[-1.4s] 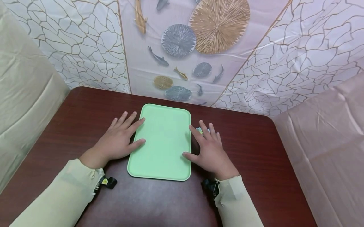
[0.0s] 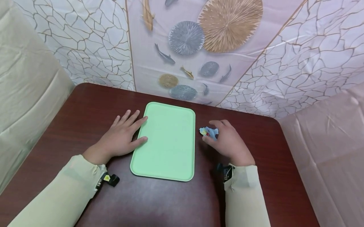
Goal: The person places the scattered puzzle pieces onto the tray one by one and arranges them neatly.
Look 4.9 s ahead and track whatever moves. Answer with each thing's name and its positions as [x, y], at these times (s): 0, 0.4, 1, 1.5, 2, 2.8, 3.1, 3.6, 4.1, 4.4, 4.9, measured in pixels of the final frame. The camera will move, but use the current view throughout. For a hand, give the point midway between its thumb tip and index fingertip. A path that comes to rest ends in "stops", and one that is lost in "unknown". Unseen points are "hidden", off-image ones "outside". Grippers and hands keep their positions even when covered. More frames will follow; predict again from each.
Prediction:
long light-blue puzzle piece: [213, 132] [213, 132] [213, 132] [212, 132] [212, 132] [211, 132] [211, 131] [208, 129] [196, 126] [187, 125] [175, 123]
right hand: [210, 129] [212, 129] [213, 131] [212, 132] [212, 132] [212, 134] [213, 134] [209, 131] [197, 128] [190, 126] [178, 124]

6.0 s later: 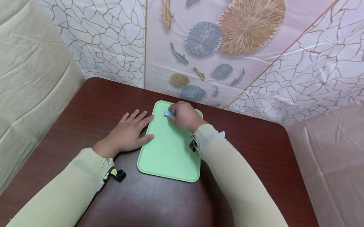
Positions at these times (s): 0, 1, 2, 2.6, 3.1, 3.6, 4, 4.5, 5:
right hand: [173, 114] [169, 113] [168, 114] [169, 114] [174, 112] [184, 117] [192, 120] [203, 121] [215, 124]

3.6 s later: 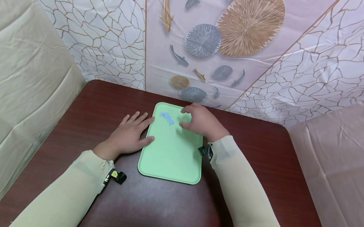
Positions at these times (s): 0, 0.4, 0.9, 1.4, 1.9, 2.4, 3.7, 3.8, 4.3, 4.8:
right hand: [185, 118] [192, 121] [204, 123] [216, 126] [217, 132] [216, 134] [216, 137] [216, 137] [217, 136] [217, 132]

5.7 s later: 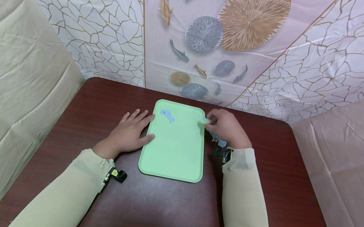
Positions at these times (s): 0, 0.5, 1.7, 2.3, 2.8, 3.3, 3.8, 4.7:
red, yellow and blue puzzle piece: [206, 121] [199, 119] [186, 117] [182, 116] stops
right hand: [210, 123] [203, 121] [191, 120] [186, 119] [184, 118] [183, 118] [187, 119] [200, 118]

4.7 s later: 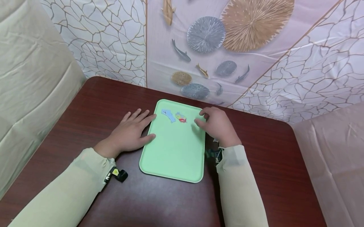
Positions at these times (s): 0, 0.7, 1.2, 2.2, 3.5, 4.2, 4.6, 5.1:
small light-blue puzzle piece: hidden [216, 133] [216, 133] [217, 132] [219, 131] [220, 129] [219, 124] [216, 120]
right hand: [201, 118] [211, 118] [223, 125] [223, 134] [225, 134] [224, 132] [225, 130] [221, 127]

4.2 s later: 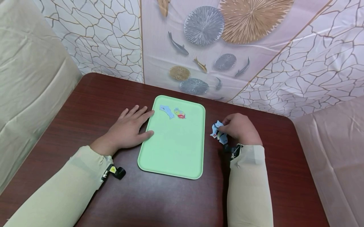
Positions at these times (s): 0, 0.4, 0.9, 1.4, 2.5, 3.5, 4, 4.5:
small light-blue puzzle piece: [220, 125] [219, 121] [215, 116] [210, 114] [201, 114] [196, 112] stops
right hand: [224, 129] [224, 127] [221, 123] [215, 119] [205, 118] [200, 117] stops

